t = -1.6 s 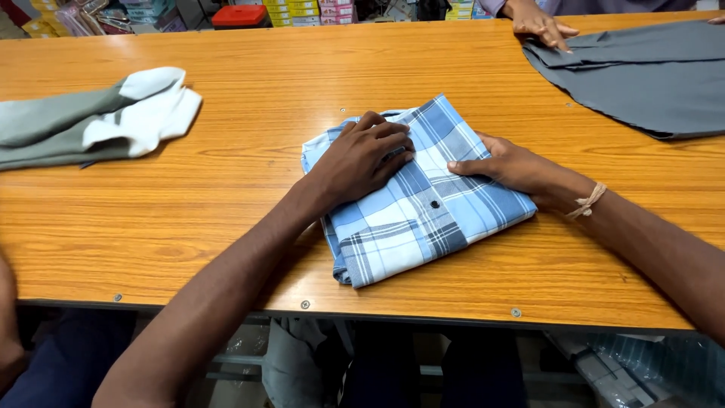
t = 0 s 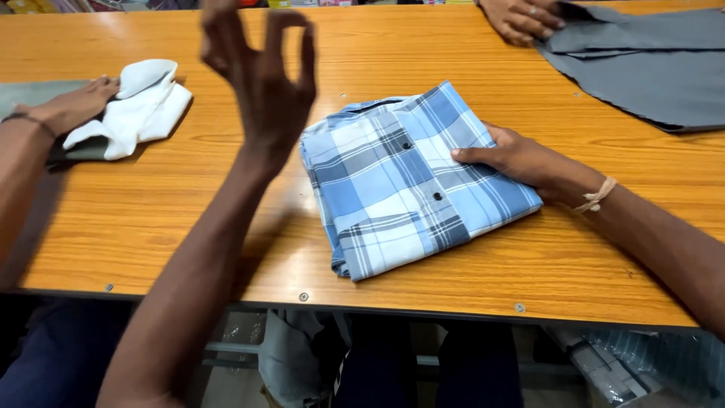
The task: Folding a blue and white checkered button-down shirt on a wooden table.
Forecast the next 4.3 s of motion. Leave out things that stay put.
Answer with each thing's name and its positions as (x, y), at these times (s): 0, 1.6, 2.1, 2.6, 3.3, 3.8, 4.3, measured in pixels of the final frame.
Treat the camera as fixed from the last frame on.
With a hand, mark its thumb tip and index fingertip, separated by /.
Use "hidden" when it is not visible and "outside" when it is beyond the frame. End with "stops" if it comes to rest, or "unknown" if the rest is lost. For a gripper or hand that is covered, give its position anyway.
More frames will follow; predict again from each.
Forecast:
blue and white checkered shirt: (413, 184) (602, 100) (417, 167) (425, 168) (425, 207) (428, 206) (433, 213)
left hand: (303, 29)/(293, 24) (403, 128)/(398, 100) (392, 131)/(389, 94) (403, 156)/(394, 106) (403, 157)/(403, 136) (391, 145)/(394, 132) (403, 133)/(402, 138)
right hand: (453, 154)/(461, 138) outside/(524, 17) (438, 89)/(447, 92) (462, 144)/(463, 120) (420, 147)/(410, 128) (408, 151)/(407, 135) (428, 137)/(423, 125)

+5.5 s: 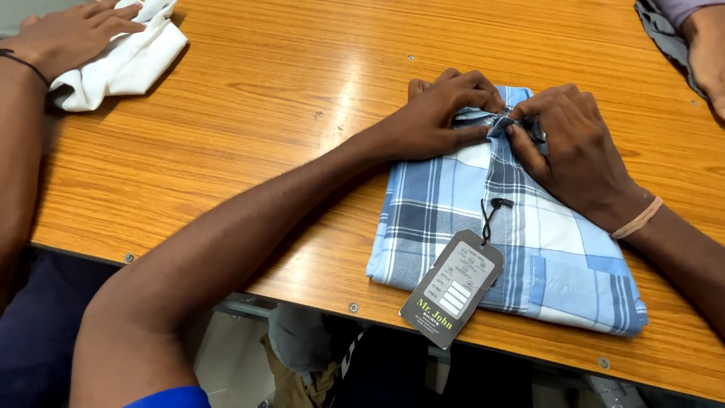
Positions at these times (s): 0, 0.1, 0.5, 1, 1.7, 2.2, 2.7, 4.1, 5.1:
left hand: (490, 136)/(501, 119) (495, 134)/(509, 113) (497, 131)/(500, 123) (489, 135)/(494, 116) (496, 118)/(487, 108) (501, 139)/(475, 126) (504, 128)/(487, 123) (497, 124)/(490, 118) (498, 140)/(507, 109)
right hand: (512, 134)/(524, 119) (513, 135)/(525, 119) (511, 138)/(521, 120) (515, 135)/(522, 118) (510, 135)/(514, 112) (504, 135)/(513, 100) (513, 134)/(531, 89) (510, 132)/(512, 117) (512, 131)/(510, 124)

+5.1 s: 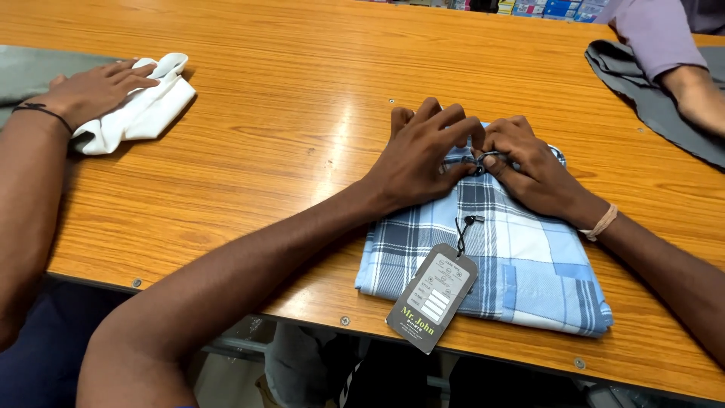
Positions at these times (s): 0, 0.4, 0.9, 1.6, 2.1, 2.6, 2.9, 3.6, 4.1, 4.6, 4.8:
blue and white checkered shirt: (481, 229) (482, 230) (485, 228) (485, 229) (486, 228) (485, 228) (486, 227) (478, 225) (483, 225) (499, 227) (484, 224)
left hand: (469, 173)/(474, 146) (469, 179)/(471, 149) (472, 176)/(483, 162) (479, 174)/(487, 156) (476, 170)/(488, 145) (482, 173)/(494, 155) (481, 179)/(493, 164) (477, 172)/(487, 134) (482, 166)/(474, 146) (482, 169)/(483, 150) (474, 171)/(463, 150)
right hand: (482, 164)/(480, 158) (482, 162)/(482, 158) (493, 155)/(487, 160) (486, 153)/(483, 153) (488, 156)/(484, 154) (487, 159)/(487, 158) (487, 160)/(481, 154) (485, 159)/(482, 147) (488, 160)/(493, 149) (501, 158)/(505, 147) (491, 166)/(495, 155)

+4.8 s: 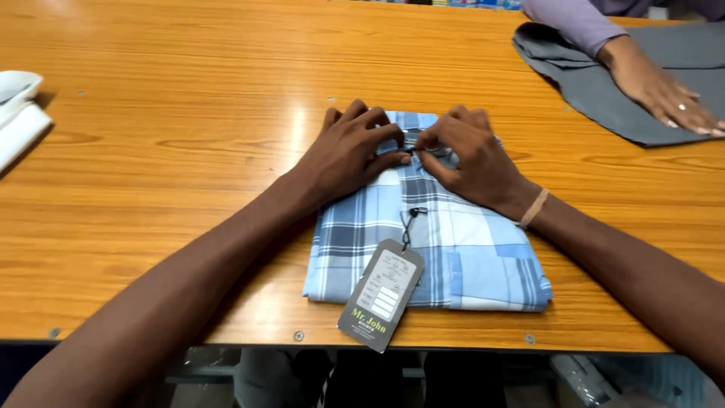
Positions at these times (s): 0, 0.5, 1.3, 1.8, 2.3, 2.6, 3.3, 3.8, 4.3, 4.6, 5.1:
grey hang tag: (382, 295) (382, 295) (382, 295) (382, 295) (382, 295) (373, 293) (342, 230) (327, 221) (342, 216) (376, 208) (367, 218)
left hand: (408, 165)/(398, 145) (405, 164)/(386, 138) (401, 149)/(372, 125) (401, 161)/(394, 136) (405, 185)/(366, 177) (391, 277)/(352, 254) (363, 223)/(346, 213) (375, 204)/(341, 211) (348, 214)/(358, 196) (383, 203)/(382, 191) (380, 194)/(354, 209)
right hand: (425, 159)/(426, 148) (416, 161)/(420, 149) (412, 163)/(423, 148) stops

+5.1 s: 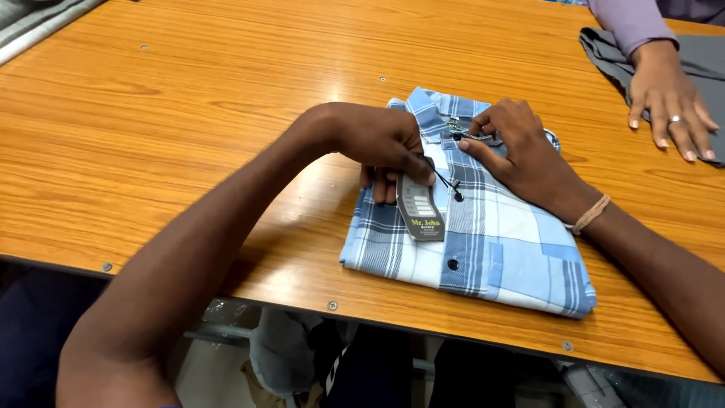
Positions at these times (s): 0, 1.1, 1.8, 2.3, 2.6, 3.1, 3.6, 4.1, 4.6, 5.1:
grey hang tag: (419, 201) (439, 215) (432, 224) (439, 226) (438, 225) (437, 224) (440, 222) (445, 222) (445, 225) (446, 233)
left hand: (429, 180)/(400, 192) (436, 247)/(380, 202) (417, 247)/(415, 187) (427, 251)/(427, 203) (443, 255)/(418, 213) (409, 236)/(442, 213) (424, 242)/(439, 208) (439, 253)/(499, 185) (424, 248)/(471, 206) (429, 236)/(473, 203)

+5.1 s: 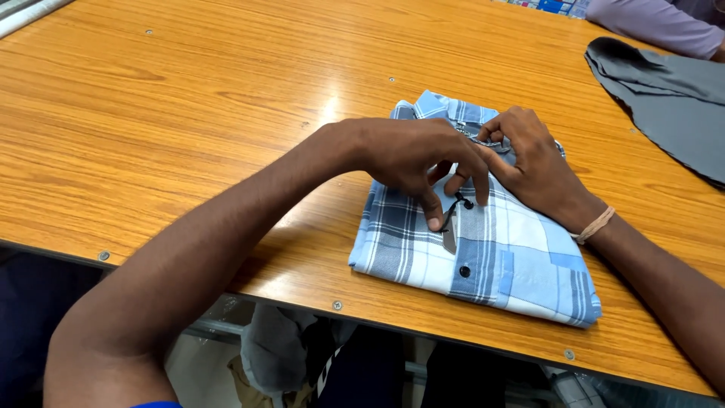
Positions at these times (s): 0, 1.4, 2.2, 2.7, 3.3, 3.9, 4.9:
blue and white checkered shirt: (473, 211) (467, 206) (470, 208) (470, 207) (469, 207) (471, 202) (466, 198)
left hand: (433, 236)/(477, 206) (445, 138)/(438, 119) (451, 147)/(454, 131) (447, 154)/(462, 140) (437, 158)/(453, 158) (443, 147)/(447, 106) (428, 119)/(405, 88)
right hand: (477, 155)/(485, 139) (495, 125)/(487, 118) (475, 159)/(481, 132) (490, 157)/(474, 127) (480, 153)/(477, 127) (476, 149)/(471, 119) (514, 119)/(545, 114)

